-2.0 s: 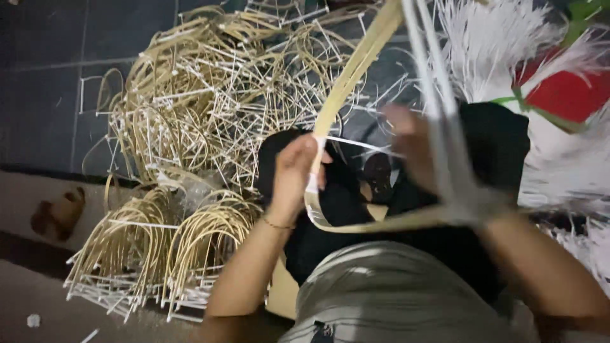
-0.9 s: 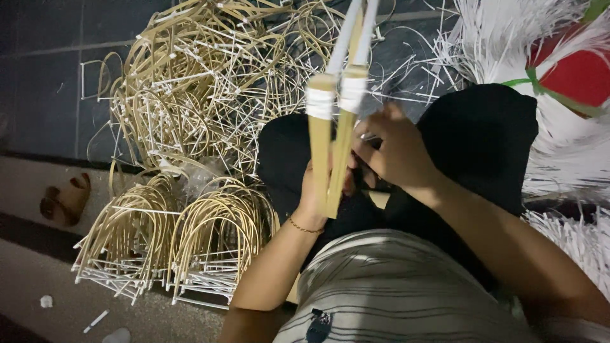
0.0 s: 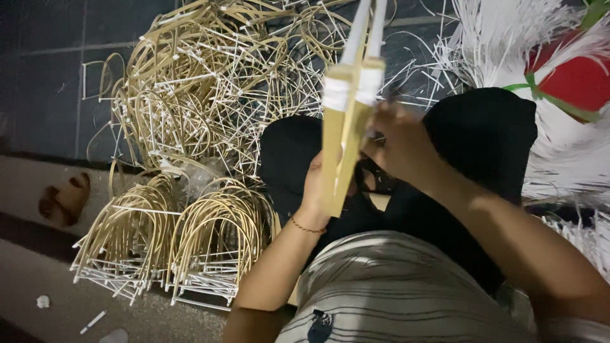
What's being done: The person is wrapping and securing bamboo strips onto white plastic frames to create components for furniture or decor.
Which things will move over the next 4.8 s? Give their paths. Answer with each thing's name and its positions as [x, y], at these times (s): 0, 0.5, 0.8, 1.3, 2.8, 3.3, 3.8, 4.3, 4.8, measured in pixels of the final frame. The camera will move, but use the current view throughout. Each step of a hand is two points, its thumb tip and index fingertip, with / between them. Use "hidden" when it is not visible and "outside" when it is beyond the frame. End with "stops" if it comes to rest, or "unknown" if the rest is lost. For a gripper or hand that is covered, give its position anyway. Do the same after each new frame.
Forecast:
bamboo arch frame pair with white crossbars: [351, 95] [364, 87] [355, 88] [294, 92] [280, 134] [385, 160] [405, 155] outside hidden
thin white binding strip: [376, 119] [370, 136] [367, 146] [362, 165] hidden [454, 105] [454, 105] [454, 105] hidden
left hand: [337, 150]/[350, 150] [339, 153]/[349, 148] [339, 149]/[353, 149] [340, 134]/[357, 131] [378, 164]/[385, 165] [362, 156]/[363, 158] [353, 157]/[353, 157] [340, 176]/[337, 167] [255, 206]/[249, 204]
right hand: [359, 146]/[363, 126] [356, 171]/[351, 165] [360, 177]/[354, 171] [390, 178]/[385, 183] [486, 258]/[470, 215] [519, 272]/[536, 254] [447, 211]/[453, 184] [480, 22]/[478, 16] [443, 126]/[433, 124]

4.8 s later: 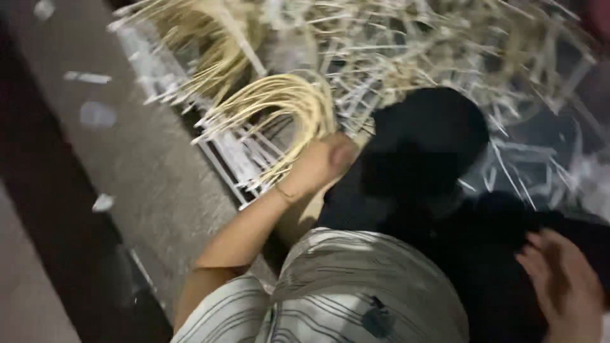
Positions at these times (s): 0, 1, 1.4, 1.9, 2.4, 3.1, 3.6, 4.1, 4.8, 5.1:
bamboo arch frame pair with white crossbars: hidden [389, 143] [490, 199] [500, 199] [503, 201] [507, 196] [503, 197] [500, 196] stops
left hand: [346, 158]/[342, 151] [341, 104]/[336, 103] [430, 173]/[432, 155] [439, 170]/[450, 158] [438, 173]/[447, 160] [438, 172]/[450, 159] [435, 173]/[446, 160] [433, 171]/[443, 158] [435, 172]/[444, 157] [426, 171]/[435, 158]
right hand: [566, 249]/[548, 235] [533, 239]/[523, 217] [498, 259]/[535, 241] [518, 257]/[547, 239] [513, 263]/[549, 248] [516, 260]/[549, 244] [511, 259]/[545, 243] [510, 259]/[538, 249] [519, 258]/[531, 248] [513, 261]/[528, 250]

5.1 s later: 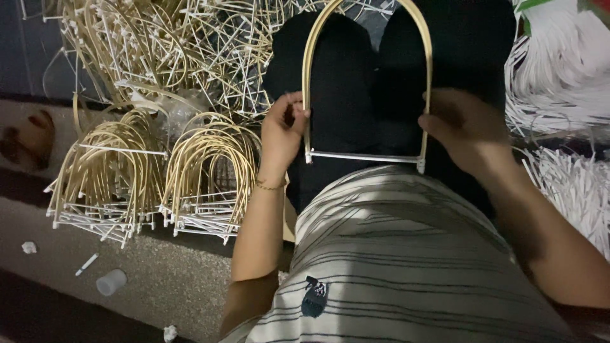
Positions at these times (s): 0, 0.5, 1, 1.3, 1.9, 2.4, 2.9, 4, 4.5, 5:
bamboo arch frame pair with white crossbars: [367, 76] [399, 42] [390, 85] [384, 87] [386, 84] [381, 81] [385, 83] [401, 65] [373, 75] [375, 76]
left hand: [308, 112]/[304, 97] [315, 87]/[311, 67] [333, 92]/[332, 77] [335, 98]/[339, 77] [345, 85]/[350, 87] [350, 79]/[351, 84] [341, 77]/[345, 83] [352, 63]/[354, 44] [329, 71]/[332, 53] [331, 74]/[333, 51]
right hand: [421, 121]/[429, 99] [464, 91]/[476, 65] [452, 95]/[458, 81] [447, 99]/[450, 89] [410, 96]/[410, 69] [418, 70]/[415, 77] [418, 96]/[428, 51] [530, 147]/[528, 126] outside outside

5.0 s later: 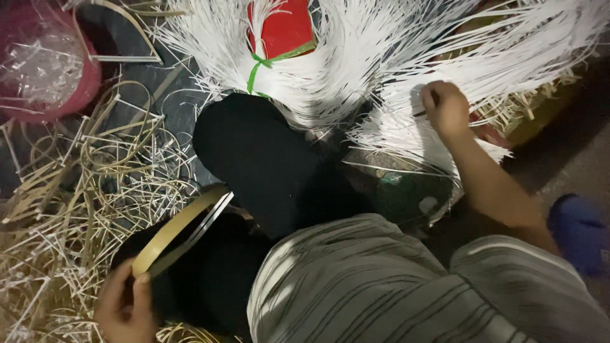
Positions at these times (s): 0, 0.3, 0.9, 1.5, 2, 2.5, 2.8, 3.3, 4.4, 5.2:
bamboo arch frame pair with white crossbars: [183, 233] [183, 232] [186, 232] [185, 231] [190, 236] [180, 249] [175, 250] [176, 256] [179, 258] [175, 265]
thin white binding strip: hidden hidden hidden [441, 115] [296, 143] [277, 200] [265, 236] [243, 301] [131, 226] [230, 296]
left hand: [145, 274]/[135, 260] [145, 273]/[137, 258] [144, 273]/[139, 260] [147, 274]/[137, 259] [162, 269]/[154, 256] [161, 278]/[151, 263] [158, 281]/[148, 265] [168, 281]/[154, 269] [177, 280]/[157, 271] [176, 278]/[167, 268]
right hand: [425, 95]/[425, 93] [414, 142]/[415, 144] [460, 96]/[460, 109] [428, 107]/[429, 105] [270, 152]/[258, 153] [197, 247]/[208, 248] [211, 269]/[219, 265] [204, 289]/[201, 286] [159, 246]/[174, 237] [203, 291]/[200, 287]

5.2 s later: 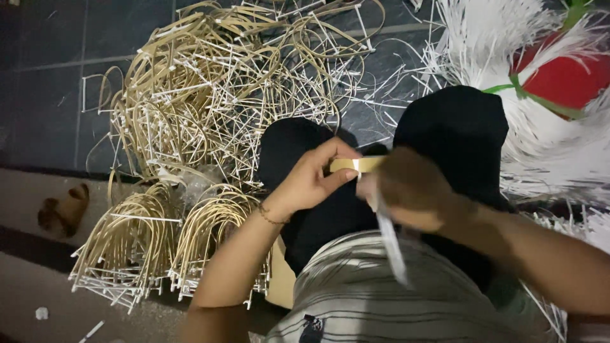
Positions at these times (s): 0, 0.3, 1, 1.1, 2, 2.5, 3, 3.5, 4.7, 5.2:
bamboo arch frame pair with white crossbars: [364, 165] [374, 168] [374, 167] [371, 167] [377, 168] [370, 166] [373, 168] [367, 166] stops
thin white binding strip: [386, 229] [430, 87] [378, 97] [364, 118] [333, 139] [364, 181] [320, 140] [359, 165] [364, 172] [361, 207]
left hand: [354, 174]/[355, 161] [358, 183]/[356, 156] [355, 180]/[358, 161] [355, 178]/[357, 158] [361, 183]/[365, 161] [359, 177]/[362, 164] [362, 184]/[366, 161] [359, 174]/[364, 157] [359, 176]/[364, 163] [358, 182]/[355, 164]
right hand: [368, 203]/[368, 199] [354, 135]/[369, 144] [418, 82]/[427, 80] [403, 150]/[410, 142] [373, 137]/[372, 139] [370, 204]/[366, 196] [360, 143]/[367, 149] [379, 169]/[393, 166] [381, 190]/[369, 184] [344, 149]/[351, 152]

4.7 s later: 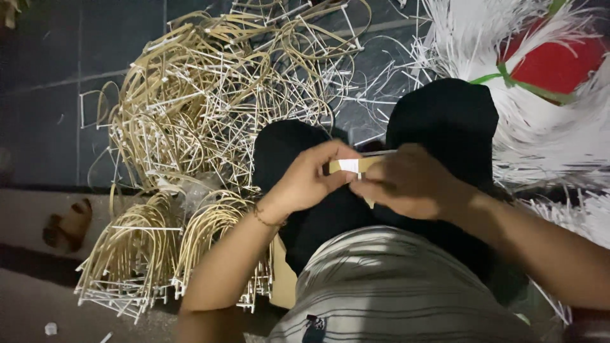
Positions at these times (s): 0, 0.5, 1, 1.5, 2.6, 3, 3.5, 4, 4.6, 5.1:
bamboo arch frame pair with white crossbars: [360, 165] [358, 165] [364, 163] [354, 169] [366, 169] [367, 164] [374, 175] [359, 163] [355, 167] [355, 170]
thin white binding strip: [356, 171] [355, 206] [319, 132] [345, 186] [378, 87] [361, 171] [378, 155] [371, 165] [361, 151] [362, 152]
left hand: [352, 176]/[357, 162] [352, 182]/[348, 164] [343, 176]/[339, 158] [344, 178]/[346, 160] [358, 180]/[364, 159] [356, 174]/[363, 162] [367, 192]/[367, 171] [371, 174]/[348, 146] [369, 175]/[343, 153] [368, 169]/[343, 151]
right hand: [374, 189]/[362, 183] [335, 150]/[343, 152] [319, 141]/[330, 142] [355, 193]/[353, 183] [367, 143]/[372, 157] [375, 189]/[363, 185] [385, 132]/[379, 133] [368, 160]/[354, 148] [353, 159]/[351, 144] [359, 162]/[354, 141]

